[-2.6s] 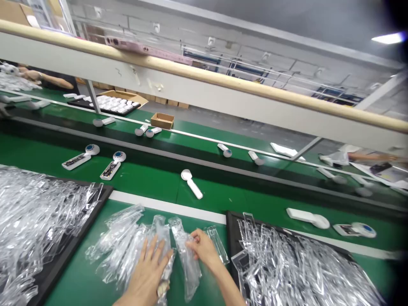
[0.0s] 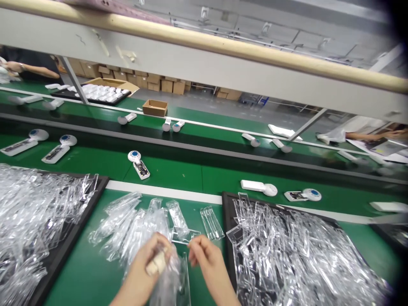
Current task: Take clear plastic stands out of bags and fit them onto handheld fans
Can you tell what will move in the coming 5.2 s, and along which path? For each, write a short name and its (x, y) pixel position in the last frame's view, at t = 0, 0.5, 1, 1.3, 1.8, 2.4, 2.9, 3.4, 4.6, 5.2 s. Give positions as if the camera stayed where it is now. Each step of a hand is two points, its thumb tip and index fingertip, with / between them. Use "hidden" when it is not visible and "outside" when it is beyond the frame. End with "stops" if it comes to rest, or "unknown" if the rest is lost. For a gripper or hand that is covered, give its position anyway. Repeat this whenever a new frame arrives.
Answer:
bunch of clear plastic bags: (167, 279) (144, 233) (148, 234) (142, 235) (146, 253) (158, 265) (115, 233) hidden (138, 257) (133, 254)
small clear plastic bag: (178, 218) (181, 221) (179, 225) (188, 240) (186, 243) (184, 241) hidden hidden hidden hidden
left hand: (172, 250)/(167, 256) (156, 198)/(150, 201) (164, 200)/(163, 198) (157, 201)/(156, 203) (163, 213)/(163, 219) (189, 247)/(183, 247) (119, 193)/(122, 203) unknown
right hand: (191, 240)/(188, 250) (188, 237)/(189, 238) (190, 237)/(188, 227) (195, 243)/(190, 226) (195, 232)/(197, 225) (186, 229)/(186, 222) (190, 229)/(186, 221) (160, 224)/(162, 211) (186, 230)/(184, 240) (206, 226)/(204, 235)

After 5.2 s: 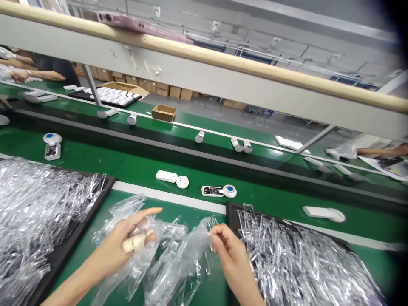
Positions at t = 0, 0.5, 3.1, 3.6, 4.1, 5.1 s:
white handheld fan: (172, 178) (172, 178) (172, 178) (172, 178) (93, 150) (154, 174)
bunch of clear plastic bags: (137, 259) (149, 283) hidden hidden hidden hidden
clear plastic stand: hidden hidden hidden hidden (174, 205) (161, 188)
left hand: (154, 236)/(158, 217) (147, 275)/(142, 266) unknown
right hand: (212, 238)/(210, 247) (178, 243)/(173, 239) unknown

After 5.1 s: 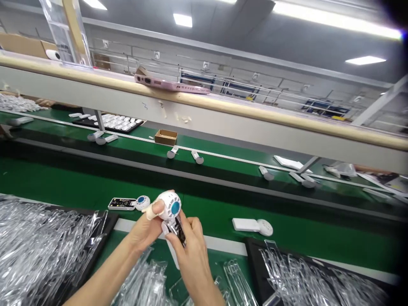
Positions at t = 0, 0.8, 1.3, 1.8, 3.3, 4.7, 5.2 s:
white handheld fan: (171, 219) (176, 226) (177, 208) (42, 180) stops
white handheld fan: (129, 203) (129, 203) (129, 203) (131, 173) (193, 262) (182, 254) (178, 199)
clear plastic stand: (177, 233) (187, 236) (183, 214) (46, 186) stops
clear plastic stand: hidden (187, 285) (184, 284) (183, 283) (191, 268) (198, 266) (178, 206)
clear plastic stand: hidden hidden hidden hidden hidden (261, 295) (236, 278)
left hand: (163, 200)/(170, 190) (190, 219)/(182, 211) (138, 202)/(135, 184) (119, 173)/(115, 169) (199, 248)/(188, 241) (214, 253)/(206, 246) (178, 208)/(175, 196)
right hand: (171, 231)/(177, 208) (203, 219)/(191, 225) (188, 200)/(186, 210) (190, 283)/(185, 268) (197, 286)/(202, 253) (238, 247)/(224, 264) (238, 297)/(237, 277)

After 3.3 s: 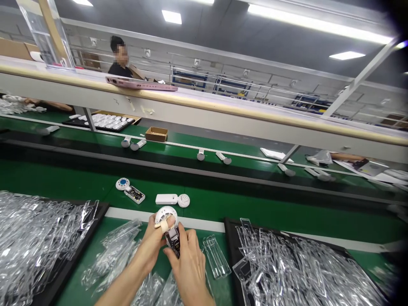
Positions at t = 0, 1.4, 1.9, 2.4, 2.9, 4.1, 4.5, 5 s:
white handheld fan: (170, 229) (168, 233) (168, 191) stops
white handheld fan: (173, 200) (173, 200) (173, 200) (144, 180) (186, 186) (176, 185) (122, 196) (122, 196)
clear plastic stand: (173, 241) (183, 243) (169, 197) stops
clear plastic stand: hidden (224, 251) (214, 247) (219, 239) (186, 213) (181, 189) (118, 201) (118, 201)
left hand: (172, 216)/(166, 215) (189, 224)/(184, 221) (165, 195)/(162, 185) (147, 191)/(147, 182) (175, 194)/(179, 194) (167, 209)/(163, 199) (132, 222)/(137, 217) (122, 214)/(124, 206)
right hand: (173, 248)/(178, 224) (210, 219)/(199, 233) (215, 263)/(215, 248) (228, 245)/(220, 248) (183, 224)/(188, 208) (202, 200)/(195, 210) (181, 213)/(181, 210) (151, 237)/(148, 241)

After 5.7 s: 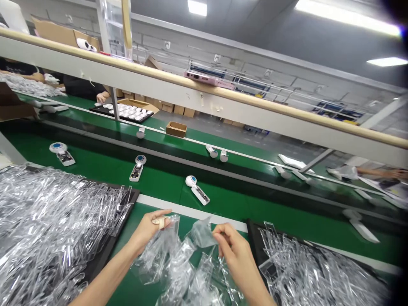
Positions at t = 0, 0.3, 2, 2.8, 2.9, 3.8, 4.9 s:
bunch of clear plastic bags: (158, 251) (166, 256) (151, 244) (152, 237) (153, 235) (140, 243) (150, 236)
left hand: (172, 219)/(173, 213) (175, 230)/(174, 234) unknown
right hand: (216, 235)/(216, 243) (224, 245)/(225, 254) (167, 218)/(167, 215) (177, 236)/(178, 237) (174, 243)/(173, 244) (176, 219)/(170, 225) (148, 211)/(150, 217)

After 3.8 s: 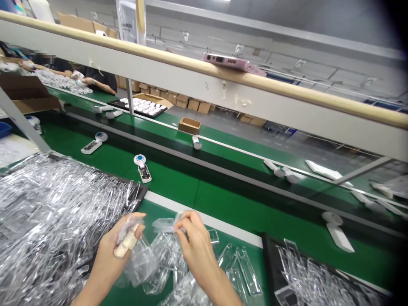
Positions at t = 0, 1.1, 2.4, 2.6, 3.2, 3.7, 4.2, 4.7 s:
bunch of clear plastic bags: (139, 255) (146, 250) (124, 275) (123, 276) (129, 274) (146, 258) (135, 241) (131, 242)
left hand: (142, 226)/(140, 219) (155, 226)/(147, 228) (141, 254)/(156, 236) (142, 252)/(158, 236) (145, 248)/(154, 232) (152, 235)/(153, 239) (140, 214)/(136, 214) (134, 214)/(130, 210)
right hand: (181, 227)/(174, 233) (152, 215)/(153, 222) (171, 238)/(165, 230) (167, 236)/(162, 236) (171, 236)/(165, 240) (162, 227)/(153, 230) (178, 248)/(174, 247) (171, 242)/(167, 244)

